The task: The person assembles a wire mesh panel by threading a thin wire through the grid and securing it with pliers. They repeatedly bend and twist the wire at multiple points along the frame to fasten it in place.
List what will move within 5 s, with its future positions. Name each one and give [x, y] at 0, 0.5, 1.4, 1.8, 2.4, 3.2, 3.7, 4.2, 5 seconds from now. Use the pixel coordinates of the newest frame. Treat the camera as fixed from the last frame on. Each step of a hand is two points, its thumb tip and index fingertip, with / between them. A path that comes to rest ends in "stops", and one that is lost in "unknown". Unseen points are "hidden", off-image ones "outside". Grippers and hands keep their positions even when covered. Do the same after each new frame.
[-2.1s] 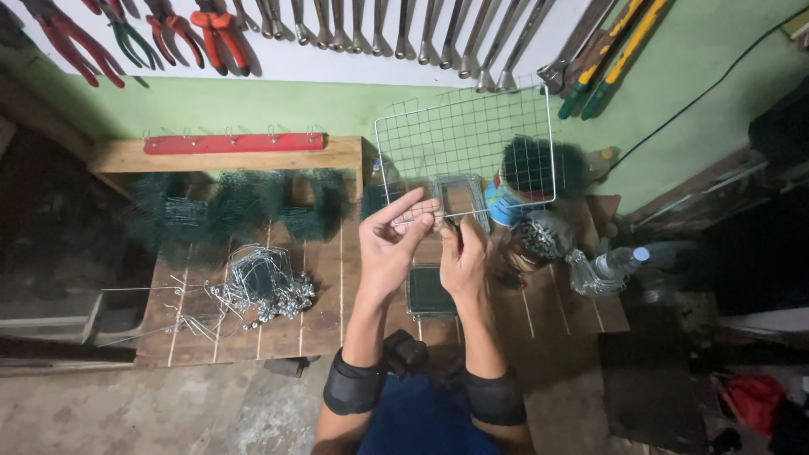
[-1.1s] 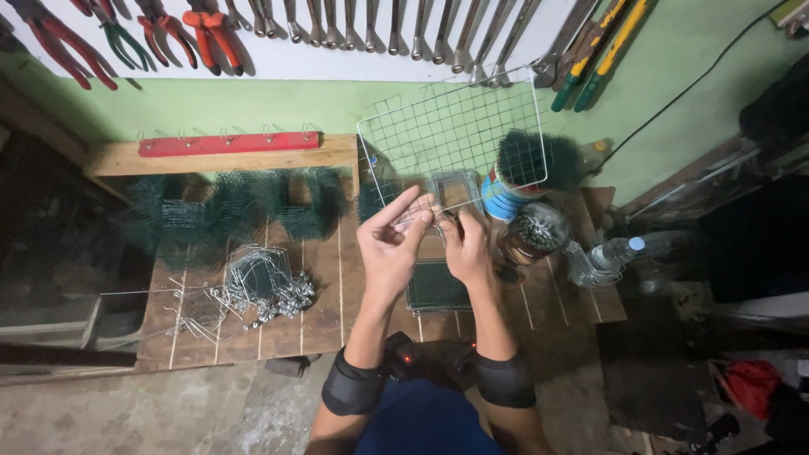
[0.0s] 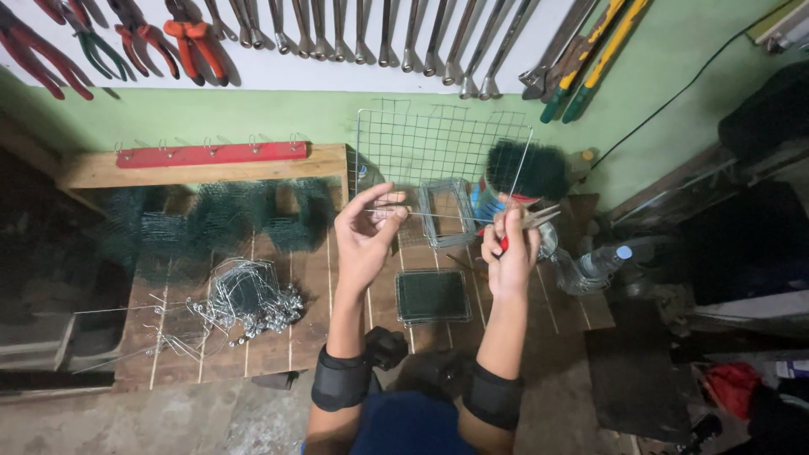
green wire mesh panel with silver frame: [437, 162] [441, 164] [445, 190] [461, 188] [490, 175] [525, 128] [511, 137] [546, 148] [540, 162]
red-handled needle-nose pliers: [527, 224] [524, 225] [542, 224] [552, 220] [584, 199] [573, 200] [551, 220] [578, 229] [585, 240]
left hand: [403, 213]/[392, 184] [379, 203]/[357, 169] [372, 201]/[381, 186] [392, 210]/[398, 198] [419, 192]/[421, 179] [492, 204]/[482, 200] [505, 208]/[495, 202] [526, 225]/[503, 191] [517, 236]/[498, 211]
right hand: [513, 211]/[502, 201] [506, 211]/[504, 211] [518, 212]/[516, 219] [531, 208]/[526, 212] [570, 189]/[557, 179] [550, 188]/[544, 187] [523, 218]/[523, 221] [549, 227]/[547, 227] [559, 235]/[558, 242]

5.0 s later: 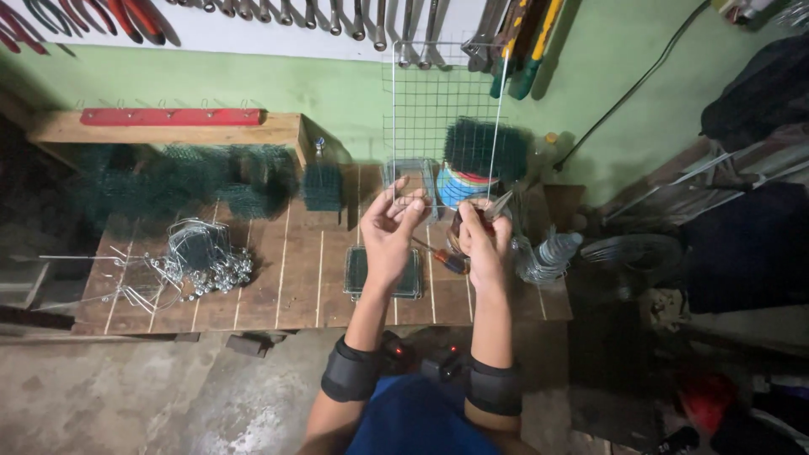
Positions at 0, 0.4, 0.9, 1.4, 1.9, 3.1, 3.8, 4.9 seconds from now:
green wire mesh panel with silver frame: [445, 126] [432, 124] [419, 118] [422, 122] [422, 120] [417, 127] [396, 135] [393, 136]
red-handled needle-nose pliers: [490, 214] [477, 214] [476, 208] [465, 213] [465, 213] [468, 215] [463, 205] [428, 213]
left hand: [418, 204]/[406, 177] [416, 212]/[392, 175] [402, 205]/[378, 169] [406, 211]/[380, 171] [406, 215]/[370, 169] [395, 212]/[380, 188] [403, 208]/[401, 180] [404, 203]/[404, 174]
right hand: [464, 206]/[463, 214] [450, 209]/[445, 207] [451, 203]/[444, 200] [439, 204]/[439, 210] [439, 204]/[441, 217] [443, 209]/[449, 223] [443, 203]/[439, 215] [422, 204]/[412, 197]

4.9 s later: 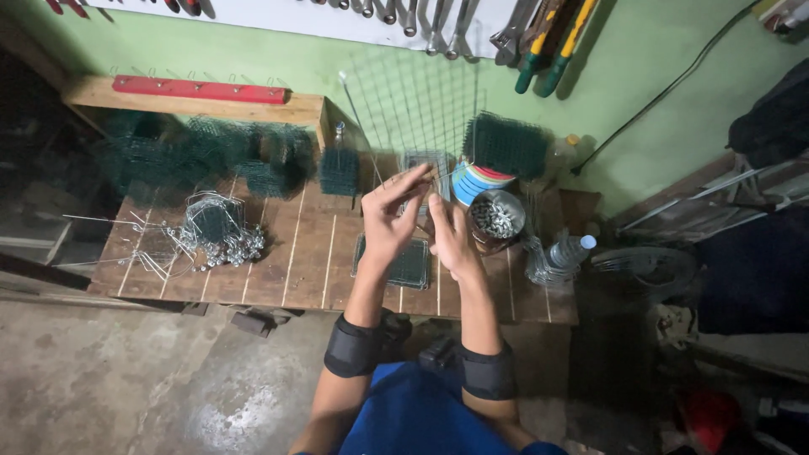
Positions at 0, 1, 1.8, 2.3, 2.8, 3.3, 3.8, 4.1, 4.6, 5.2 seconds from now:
green wire mesh panel with silver frame: [415, 124] [436, 133] [435, 131] [428, 131] [412, 122] [373, 109] [405, 116] [394, 117] [380, 112] [461, 115]
red-handled needle-nose pliers: [442, 205] [456, 208] [453, 211] [449, 209] [440, 206] [430, 201] [432, 208] [429, 204] [480, 213] [508, 202]
left hand: [420, 191]/[423, 162] [431, 205]/[427, 169] [426, 207]/[422, 169] [426, 208]/[420, 170] [419, 201]/[411, 164] [413, 192]/[399, 160] [413, 198]/[410, 173] [410, 195]/[404, 166] [412, 192]/[398, 158] [424, 209]/[422, 172]
right hand: [438, 195]/[428, 187] [437, 207]/[453, 201] [434, 208]/[447, 207] [433, 200]/[445, 200] [429, 202]/[433, 198] [425, 199]/[420, 194] [429, 213]/[421, 215] [425, 214]/[420, 213] [453, 209]/[461, 204] [486, 194]/[483, 200]

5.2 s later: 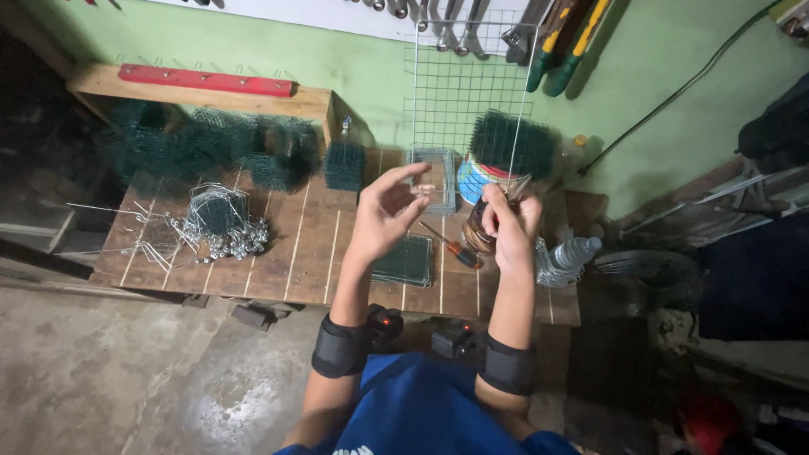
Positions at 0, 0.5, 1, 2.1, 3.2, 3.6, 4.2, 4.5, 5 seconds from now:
green wire mesh panel with silver frame: [468, 109] [466, 111] [442, 72] [366, 4] [333, 54] [351, 66] [337, 64] [344, 66] [344, 64]
red-handled needle-nose pliers: [513, 198] [516, 196] [479, 174] [404, 117] [385, 175] [396, 173] stops
left hand: [428, 203]/[427, 166] [428, 207]/[430, 170] [388, 161]/[389, 140] [332, 129]/[309, 73] [335, 147]/[336, 115] [344, 159]/[346, 133] [338, 159]/[338, 128] [337, 161]/[338, 128] [341, 174]/[335, 132]
right hand: [491, 190]/[488, 196] [494, 186]/[494, 197] [457, 163]/[458, 176] [383, 106]/[379, 102] [359, 162]/[370, 153] [365, 164]/[371, 162] [360, 169]/[360, 164] [358, 166]/[357, 166] [364, 162]/[363, 168]

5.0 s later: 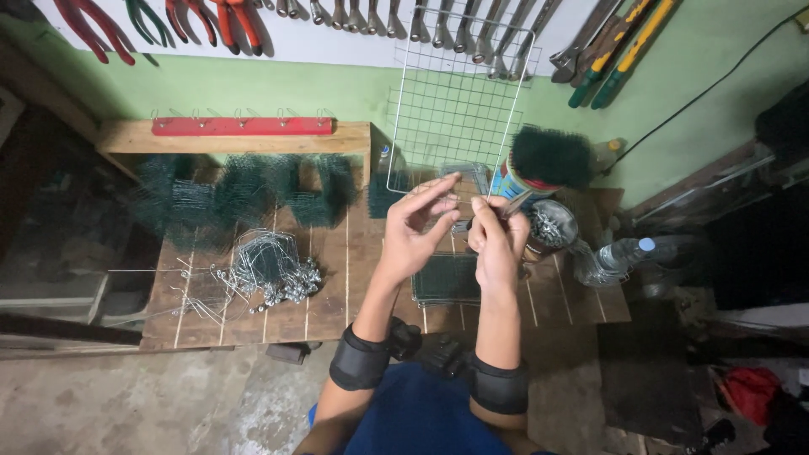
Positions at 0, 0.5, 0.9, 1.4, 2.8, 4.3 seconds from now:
green wire mesh panel with silver frame: [458, 111] [455, 111] [482, 105] [508, 105] [594, 113] [583, 122]
red-handled needle-nose pliers: [508, 209] [510, 210] [527, 210] [557, 206] [633, 218] [625, 226]
left hand: [457, 216]/[454, 178] [448, 216]/[443, 171] [441, 205]/[422, 155] [457, 202]/[455, 158] [533, 204]/[534, 173] [532, 206]/[526, 183]
right hand: [478, 202]/[477, 208] [480, 205]/[481, 211] [499, 202]/[498, 208] [530, 198]/[528, 205] [606, 208]/[601, 208] [596, 217]/[591, 212]

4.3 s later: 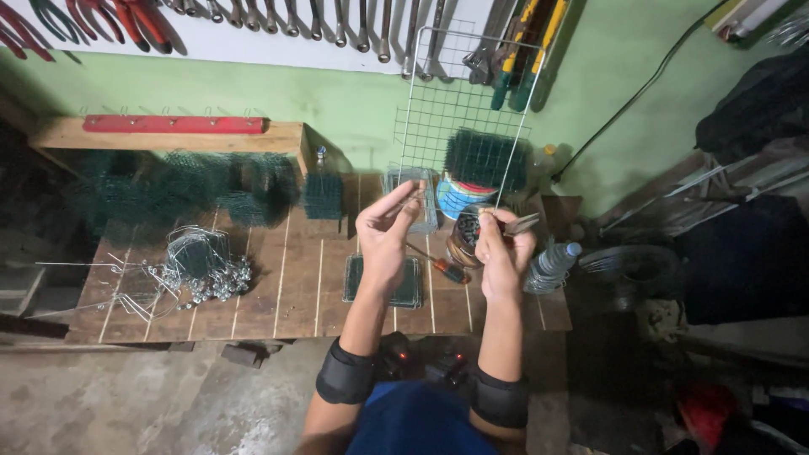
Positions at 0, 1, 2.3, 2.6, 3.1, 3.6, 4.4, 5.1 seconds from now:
green wire mesh panel with silver frame: [464, 121] [463, 120] [448, 120] [441, 121] [445, 121] [459, 118] [452, 120] [452, 123]
red-handled needle-nose pliers: [514, 227] [519, 223] [501, 227] [495, 228] [500, 227] [505, 226] [508, 227] [494, 237]
left hand: [415, 204]/[412, 182] [427, 221]/[416, 180] [410, 212]/[395, 183] [403, 210]/[390, 186] [399, 209]/[394, 184] [415, 211]/[400, 177] [421, 221]/[403, 182] [412, 211]/[389, 180]
right hand: [486, 217]/[483, 213] [491, 213]/[486, 210] [472, 218]/[468, 214] [467, 219]/[464, 215] [472, 217]/[468, 215] [476, 217]/[472, 213] [478, 217]/[474, 216] [465, 226]/[462, 226]

